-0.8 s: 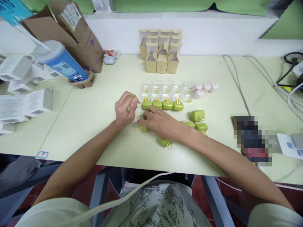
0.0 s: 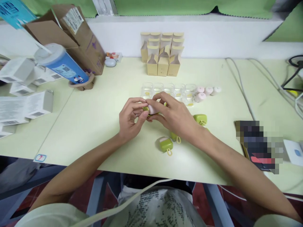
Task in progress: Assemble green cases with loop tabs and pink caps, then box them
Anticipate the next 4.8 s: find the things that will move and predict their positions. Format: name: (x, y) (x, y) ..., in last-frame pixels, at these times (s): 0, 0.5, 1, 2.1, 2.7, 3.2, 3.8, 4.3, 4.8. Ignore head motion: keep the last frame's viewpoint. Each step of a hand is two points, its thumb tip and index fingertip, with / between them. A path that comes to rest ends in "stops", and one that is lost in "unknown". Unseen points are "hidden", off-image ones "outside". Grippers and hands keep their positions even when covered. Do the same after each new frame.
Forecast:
green case with loop tab: (146, 109) (145, 108) (152, 106) (159, 113) (192, 107) (194, 109) (193, 109) (190, 109) (191, 110)
pale pink cap: (152, 109) (150, 111) (187, 89) hidden (210, 98) stops
left hand: (148, 113)/(149, 106) (144, 110)/(148, 103) (152, 114)/(152, 103) (157, 120)/(159, 113) (150, 117)/(160, 113) (148, 109)/(147, 103) stops
right hand: (151, 112)/(146, 105) (152, 110)/(148, 108) (184, 96)/(181, 86) (205, 102)/(206, 103) (191, 113)/(191, 109) (203, 112)/(197, 107) (200, 114)/(197, 111) (200, 112)/(191, 109) (195, 114)/(192, 110)

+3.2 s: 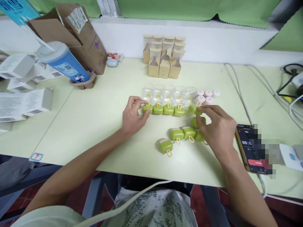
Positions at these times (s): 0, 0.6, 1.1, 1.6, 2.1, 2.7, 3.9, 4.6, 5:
green case with loop tab: (166, 146) (166, 146) (166, 146) (166, 146) (166, 146) (166, 144) (163, 126) hidden hidden
left hand: (148, 109)/(148, 104) (146, 109)/(147, 103) (146, 109)/(147, 104) (147, 110)/(147, 104) (147, 111)/(147, 104) (167, 154)/(169, 140) (167, 134)/(170, 118) (158, 130)/(169, 115) (158, 127)/(171, 113)
right hand: (202, 114)/(196, 109) (199, 115)/(197, 113) (199, 114)/(190, 111) (194, 116)/(192, 112) (189, 115)/(191, 115) (188, 116)/(192, 111) (172, 128)/(165, 116) (166, 131)/(160, 121) (165, 131)/(162, 120)

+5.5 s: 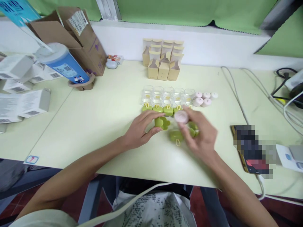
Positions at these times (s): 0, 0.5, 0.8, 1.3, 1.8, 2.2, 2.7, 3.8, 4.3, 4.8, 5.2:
green case with loop tab: (162, 123) (153, 129) (148, 127) (145, 122) (145, 123) (146, 123) (146, 119) stops
green case with loop tab: (177, 136) (177, 136) (177, 136) (177, 136) (177, 136) (177, 136) (177, 136) (173, 121) (162, 132) (164, 134) (165, 136)
pale pink cap: (181, 117) (216, 104) (216, 103) (217, 104) (216, 103) stops
pale pink cap: hidden hidden hidden hidden hidden hidden hidden (179, 122) (168, 132) (164, 137) (172, 138)
left hand: (162, 130)/(166, 114) (154, 130)/(155, 125) (151, 131)/(154, 123) (145, 126)/(146, 121) (149, 130)/(148, 118) (151, 130)/(148, 116) (148, 123)/(144, 114) (170, 140)/(168, 121) (167, 138)/(167, 126) (159, 132)/(166, 130) (171, 149)/(171, 127)
right hand: (181, 122)/(181, 108) (214, 107)/(216, 103) (214, 107)/(217, 102) (213, 108)/(218, 103) (212, 107)/(217, 103) (211, 106)/(216, 101) (222, 105)/(227, 96) (170, 130)/(172, 109) (170, 133)/(166, 130) (167, 137)/(163, 134) (168, 139)/(170, 133)

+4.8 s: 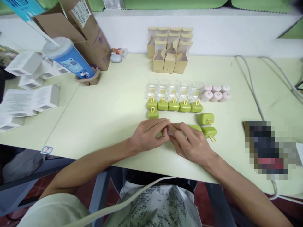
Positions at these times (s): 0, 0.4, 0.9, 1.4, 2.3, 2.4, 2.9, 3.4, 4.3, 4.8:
green case with loop tab: (169, 129) (171, 131) (165, 142) (169, 131) (171, 132) (170, 130) (174, 118) (166, 118) (163, 113) (163, 113)
green case with loop tab: (196, 129) (196, 129) (196, 129) (196, 129) (196, 129) (196, 129) (196, 129) (196, 129) (196, 129) (188, 129)
pale pink cap: (169, 132) (178, 133) (181, 138) (217, 101) (208, 103) stops
left hand: (165, 126)/(171, 124) (177, 144)/(177, 122) (171, 149)/(174, 137) (172, 137)/(173, 130) (175, 142)/(175, 126) (176, 143)/(175, 125) (158, 120)/(154, 112) (153, 117)/(150, 115) (151, 114)/(150, 112) (165, 128)/(165, 129)
right hand: (173, 132)/(168, 129) (174, 134)/(176, 128) (177, 142)/(180, 140) (212, 106)/(216, 100) (227, 98)/(225, 97) (215, 107)/(211, 108) (179, 124)/(172, 115) (168, 122)/(167, 117) (178, 125)/(176, 121) (186, 132)/(182, 128)

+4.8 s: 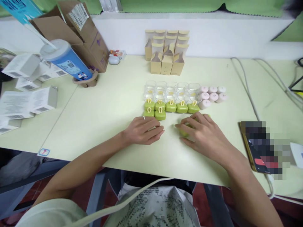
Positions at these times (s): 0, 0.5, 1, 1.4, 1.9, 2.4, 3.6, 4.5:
green case with loop tab: (185, 130) (170, 125) (170, 128) (171, 128) (175, 122) (174, 117) (171, 115) (171, 115)
pale pink cap: hidden (165, 126) (166, 130) (164, 130) (159, 125) (156, 118) (188, 113) hidden
left hand: (162, 128)/(162, 130) (166, 131)/(167, 123) (170, 137)/(171, 125) (168, 134)/(168, 125) (165, 132)/(161, 118) (160, 123)/(157, 112) (158, 126)/(163, 114) (157, 122)/(163, 123)
right hand: (183, 132)/(180, 128) (170, 135)/(168, 127) (171, 130)/(164, 114) (169, 131)/(162, 120) (172, 125)/(172, 113) (175, 121)/(172, 108) (188, 118)/(192, 108) unknown

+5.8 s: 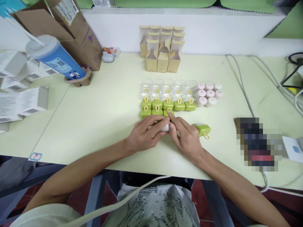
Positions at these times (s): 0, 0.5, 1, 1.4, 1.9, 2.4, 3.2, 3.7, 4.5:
green case with loop tab: (172, 126) (172, 125) (171, 123) (164, 127) (158, 127) (158, 126) (160, 126) (160, 125) (186, 116)
pale pink cap: (166, 127) (165, 127) (164, 127) (156, 112) (220, 96) (222, 101) stops
left hand: (167, 130)/(169, 121) (168, 129)/(169, 122) (166, 130)/(165, 121) (159, 119)/(156, 109) (162, 126)/(165, 121) (158, 122)/(161, 116) (158, 123)/(164, 122) (163, 128)/(161, 125) (159, 119)/(161, 118)
right hand: (171, 124)/(163, 111) (169, 124)/(163, 111) (171, 122)/(164, 117) (165, 130)/(166, 119) (212, 103)/(215, 89) (218, 105)/(222, 100) (219, 107)/(220, 99) (194, 118)/(188, 112) (188, 121)/(183, 111)

